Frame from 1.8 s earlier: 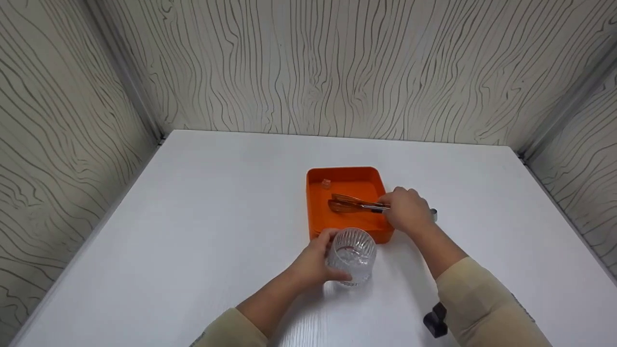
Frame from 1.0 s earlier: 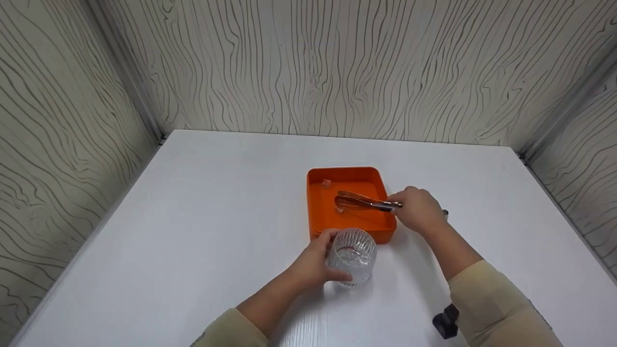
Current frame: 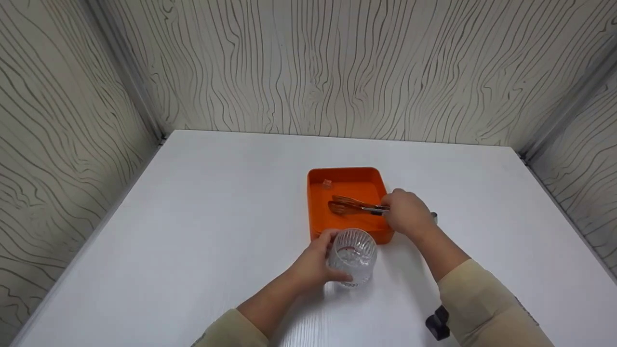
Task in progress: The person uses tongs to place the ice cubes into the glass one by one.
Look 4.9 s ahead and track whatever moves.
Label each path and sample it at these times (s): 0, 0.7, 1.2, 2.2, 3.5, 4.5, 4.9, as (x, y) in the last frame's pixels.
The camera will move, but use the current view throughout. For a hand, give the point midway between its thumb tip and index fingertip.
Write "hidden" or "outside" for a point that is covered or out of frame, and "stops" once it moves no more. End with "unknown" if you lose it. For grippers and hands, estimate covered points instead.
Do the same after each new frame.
metal tongs: (372, 208) (378, 204) (390, 203) (396, 230) (395, 234) (383, 208) (375, 196)
clear ice cube: (338, 206) (341, 200) (350, 199) (350, 231) hidden hidden hidden
right hand: (391, 221) (398, 217) (413, 218) (424, 242) (420, 247) (407, 223) (394, 211)

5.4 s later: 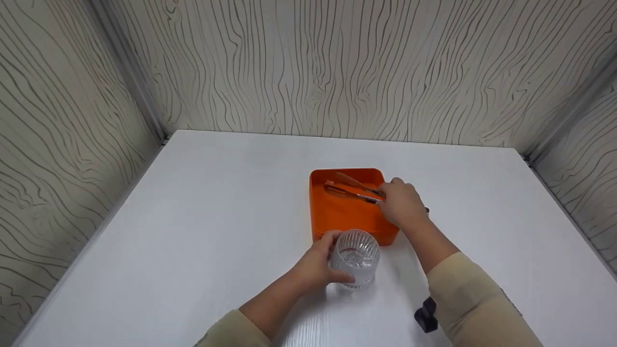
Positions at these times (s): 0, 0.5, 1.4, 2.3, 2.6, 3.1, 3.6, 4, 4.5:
metal tongs: (368, 195) (364, 195) (365, 198) (362, 203) (362, 204) (364, 204) (372, 201) (377, 198) (388, 199)
clear ice cube: (330, 184) (330, 184) (331, 189) (332, 193) (330, 195) (330, 199) (333, 201) (340, 198) (347, 200)
right hand: (384, 209) (381, 208) (382, 212) (378, 217) (378, 218) (381, 218) (387, 215) (397, 213) (411, 215)

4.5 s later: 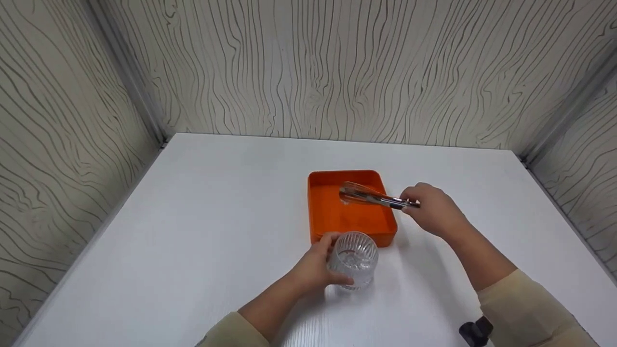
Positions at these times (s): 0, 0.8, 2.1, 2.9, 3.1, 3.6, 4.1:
metal tongs: (386, 200) (398, 221) (401, 241) (427, 210) (434, 206) (435, 210) (429, 214)
clear ice cube: (345, 201) (353, 226) hidden hidden hidden hidden hidden
right hand: (409, 217) (428, 237) (427, 255) (454, 231) (461, 228) (459, 234) (452, 239)

